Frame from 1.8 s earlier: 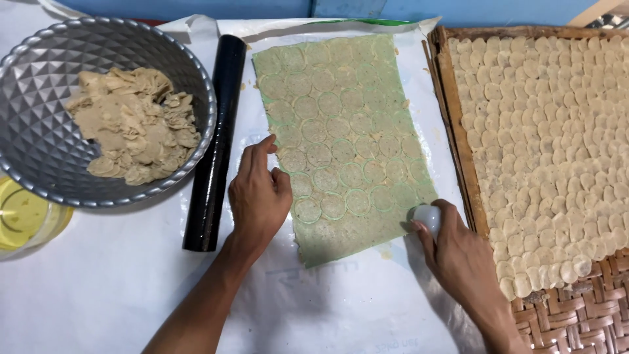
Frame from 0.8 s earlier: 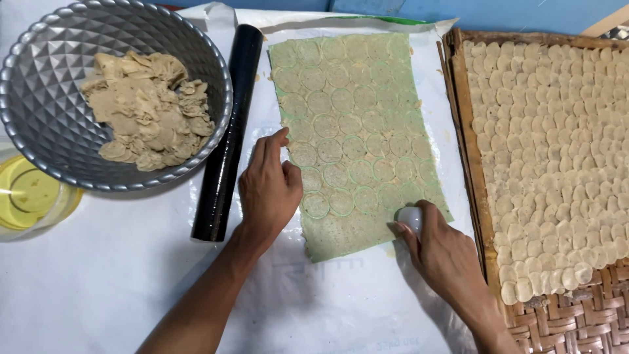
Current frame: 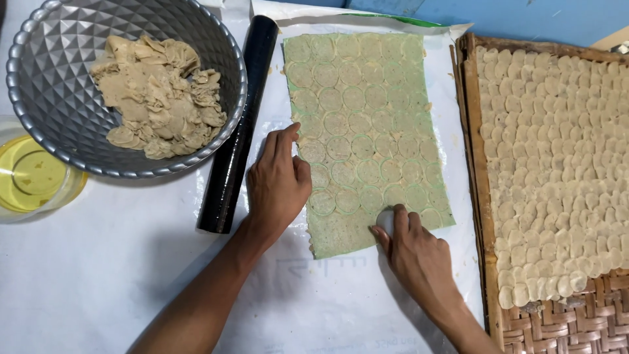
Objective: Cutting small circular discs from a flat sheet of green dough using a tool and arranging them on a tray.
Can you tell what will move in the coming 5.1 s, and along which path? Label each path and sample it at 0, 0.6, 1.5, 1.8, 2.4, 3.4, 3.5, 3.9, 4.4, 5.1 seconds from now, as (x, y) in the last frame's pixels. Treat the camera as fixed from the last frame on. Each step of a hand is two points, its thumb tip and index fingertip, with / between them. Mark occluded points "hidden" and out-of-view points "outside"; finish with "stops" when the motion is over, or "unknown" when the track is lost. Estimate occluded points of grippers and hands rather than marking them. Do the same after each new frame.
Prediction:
small white round cutter: (387, 221) (376, 229) (368, 223) (373, 226) (349, 232) (328, 237) (327, 237) (322, 237) (443, 218) (468, 228)
right hand: (376, 226)/(403, 210) (362, 236)/(388, 220) (352, 233)/(380, 213) (353, 239)/(378, 222) (335, 241)/(360, 217) (312, 247)/(337, 225) (309, 243)/(339, 226) (308, 247)/(337, 226) (434, 224)/(452, 219) (464, 243)/(496, 231)

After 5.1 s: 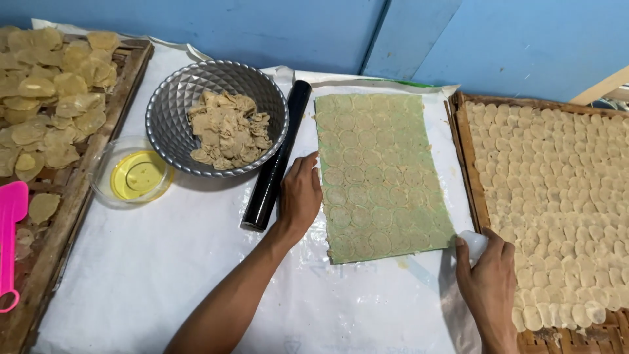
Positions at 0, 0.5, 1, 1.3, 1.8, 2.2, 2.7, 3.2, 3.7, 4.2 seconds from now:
small white round cutter: (473, 245) (466, 195) (465, 185) (462, 176) stops
left hand: (314, 173)/(316, 156) (321, 172)/(325, 169) (322, 164)/(326, 155) (314, 180)/(320, 172) (329, 196)/(330, 189) (330, 205)/(332, 204) (334, 218)/(333, 218) (258, 131)/(258, 127) (302, 165)/(299, 168) (318, 160)/(322, 157)
right hand: (459, 241)/(487, 233) (462, 200)/(483, 181) (466, 197)/(489, 177) (460, 242)/(480, 226) (415, 288)/(421, 284) (417, 279)/(422, 276) (415, 276)/(418, 271) (414, 275)/(418, 270) (426, 267)/(408, 254) (406, 257)/(395, 264)

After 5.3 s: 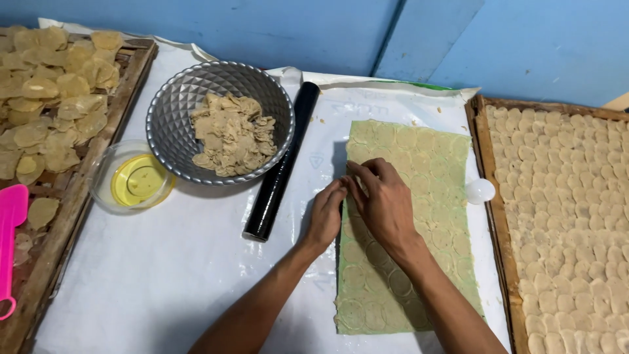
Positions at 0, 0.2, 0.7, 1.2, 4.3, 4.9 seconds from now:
green sheet covered with dough: (408, 226) (409, 227) (411, 227) (411, 232) (431, 296) (487, 332)
left hand: (343, 187)/(355, 182) (347, 186)/(351, 178) (345, 189)/(350, 196) (353, 187)/(356, 184) (386, 264)/(393, 260) (457, 268)/(474, 281)
right hand: (350, 179)/(353, 170) (349, 173)/(350, 170) (264, 156)/(267, 151) (367, 173)/(364, 166) outside outside

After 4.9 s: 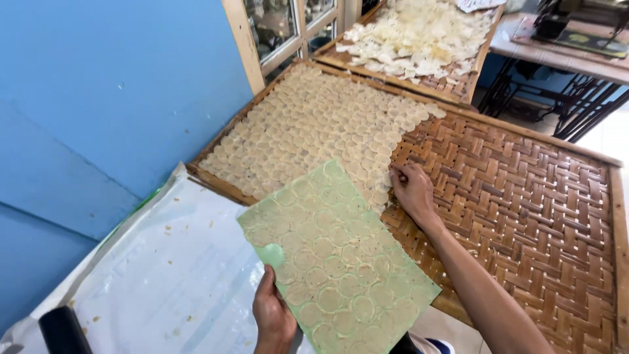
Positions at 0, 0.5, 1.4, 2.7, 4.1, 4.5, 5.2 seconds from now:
green sheet covered with dough: (336, 261) (340, 259) (349, 260) (349, 251) (357, 232) stops
small beige dough disc: (292, 248) (292, 248) (292, 248) (305, 208) (395, 159) (389, 156) (377, 150)
left hand: (266, 270)/(286, 259) (270, 266)/(291, 252) (281, 259)/(301, 246) (280, 263)/(300, 252) (293, 231)/(308, 225) (297, 236)/(309, 227) (300, 238)/(312, 225)
right hand: (393, 174)/(395, 166) (391, 172)/(393, 165) (330, 239)/(322, 225) (304, 229)/(306, 224) (398, 161)/(397, 157) (384, 164)/(386, 154) (295, 205)/(295, 199)

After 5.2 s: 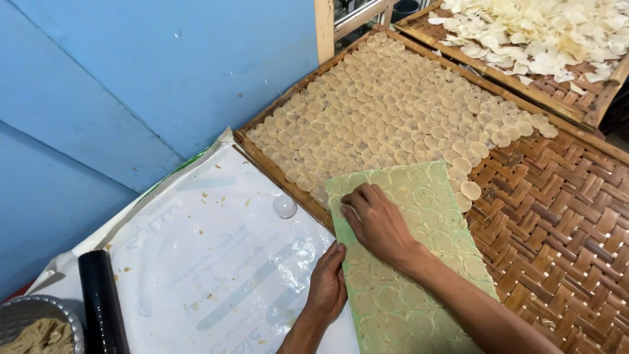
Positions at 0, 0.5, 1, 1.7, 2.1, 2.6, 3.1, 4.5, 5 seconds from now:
small beige dough disc: (340, 204) (342, 208) (342, 206) (341, 206) (341, 206) (348, 210) (451, 190) (468, 185) (469, 186)
right hand: (344, 210)/(345, 202) (346, 209)/(348, 203) (351, 207)/(350, 203) (344, 207)/(344, 201) (346, 210)/(346, 205) (349, 214)/(349, 208) (451, 193)/(451, 184) (473, 192)/(475, 187) (475, 189)/(477, 185)

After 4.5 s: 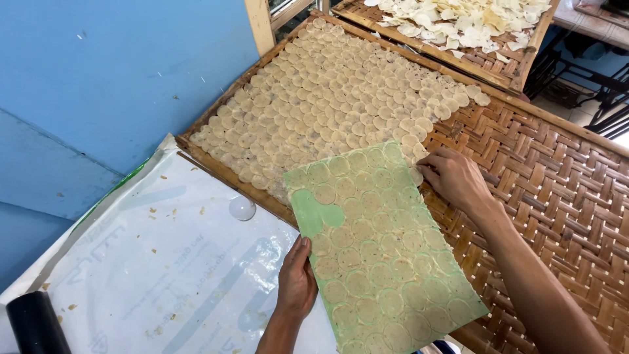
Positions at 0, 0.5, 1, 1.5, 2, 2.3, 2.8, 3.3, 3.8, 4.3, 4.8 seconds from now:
right hand: (422, 170)/(424, 166) (424, 168)/(425, 164) (424, 167)/(427, 163) (428, 159)/(431, 156) (435, 158)/(439, 157) (433, 163)/(438, 162) (368, 202)/(363, 195) (326, 206)/(317, 194) (331, 200)/(328, 187) (331, 195)/(333, 190) (334, 199)/(333, 193)

